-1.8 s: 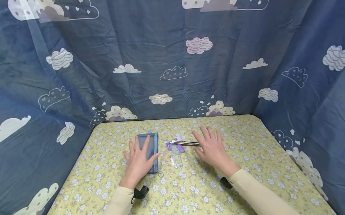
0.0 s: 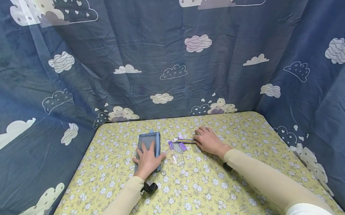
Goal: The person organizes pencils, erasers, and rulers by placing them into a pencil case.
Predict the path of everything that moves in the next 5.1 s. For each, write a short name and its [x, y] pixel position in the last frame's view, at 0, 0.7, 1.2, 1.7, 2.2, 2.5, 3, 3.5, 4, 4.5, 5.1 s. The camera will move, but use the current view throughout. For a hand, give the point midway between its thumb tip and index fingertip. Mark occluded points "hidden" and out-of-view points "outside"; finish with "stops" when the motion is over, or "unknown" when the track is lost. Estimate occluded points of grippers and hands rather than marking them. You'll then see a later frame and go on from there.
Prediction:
dark blue pencil: [189, 139] [189, 139] [189, 138] [191, 138] [190, 138] [191, 142] [187, 148] [182, 146] [175, 144] [170, 142] [162, 141]
left hand: [164, 146] [163, 146] [159, 144] [157, 144] [154, 143] [155, 145] [152, 145] [150, 145] [148, 143] stops
right hand: [199, 140] [199, 140] [198, 138] [200, 139] [199, 139] [197, 141] [193, 146] [187, 143] [180, 140] [174, 138] [168, 139]

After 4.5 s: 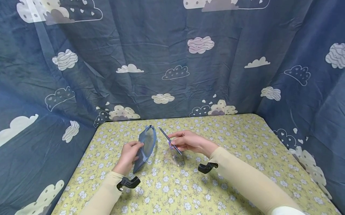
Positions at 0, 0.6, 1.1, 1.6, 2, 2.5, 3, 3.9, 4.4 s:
dark blue pencil: [171, 142] [163, 140] [157, 138] [153, 138] [151, 137] [149, 139] [147, 140] [146, 140] hidden
right hand: [175, 138] [169, 139] [163, 137] [158, 136] [156, 136] [154, 136] [152, 138] stops

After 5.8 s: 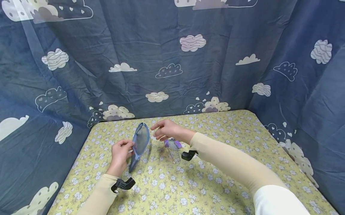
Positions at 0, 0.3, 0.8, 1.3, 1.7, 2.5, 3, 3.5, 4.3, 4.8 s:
right hand: [158, 131] [163, 129] [173, 127] [181, 126] [186, 126] [194, 130] [196, 132] [198, 134] [198, 136] [198, 137]

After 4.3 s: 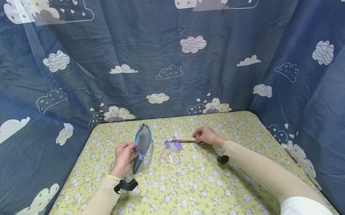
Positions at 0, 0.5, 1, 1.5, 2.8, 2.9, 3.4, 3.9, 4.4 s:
yellow pencil: [188, 140] [188, 139] [188, 140] [188, 140] [187, 134] [187, 134] [186, 132] [183, 131] [179, 132]
right hand: [199, 138] [199, 139] [199, 140] [199, 140] [200, 137] [199, 137] [197, 135] [194, 135] [190, 137]

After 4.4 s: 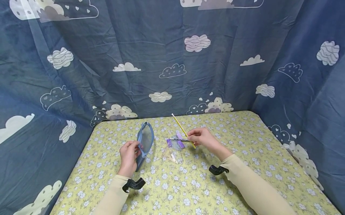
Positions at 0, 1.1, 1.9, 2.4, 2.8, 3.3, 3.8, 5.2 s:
blue mesh pencil case: [144, 146] [145, 146] [148, 146] [150, 147] stops
yellow pencil: [184, 131] [173, 134] [165, 136] [162, 139] [162, 140] [160, 141] [157, 141] [152, 141]
left hand: [145, 142] [146, 142] [148, 143] [150, 143] stops
right hand: [192, 136] [180, 140] [172, 139] [170, 141] [169, 141] [166, 142] [163, 141] [158, 141]

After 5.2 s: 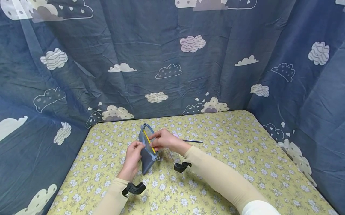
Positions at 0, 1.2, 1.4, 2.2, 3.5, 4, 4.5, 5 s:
right hand: [155, 141] [158, 141] [158, 140] [165, 133] [184, 128] [192, 128] [194, 132] [196, 135]

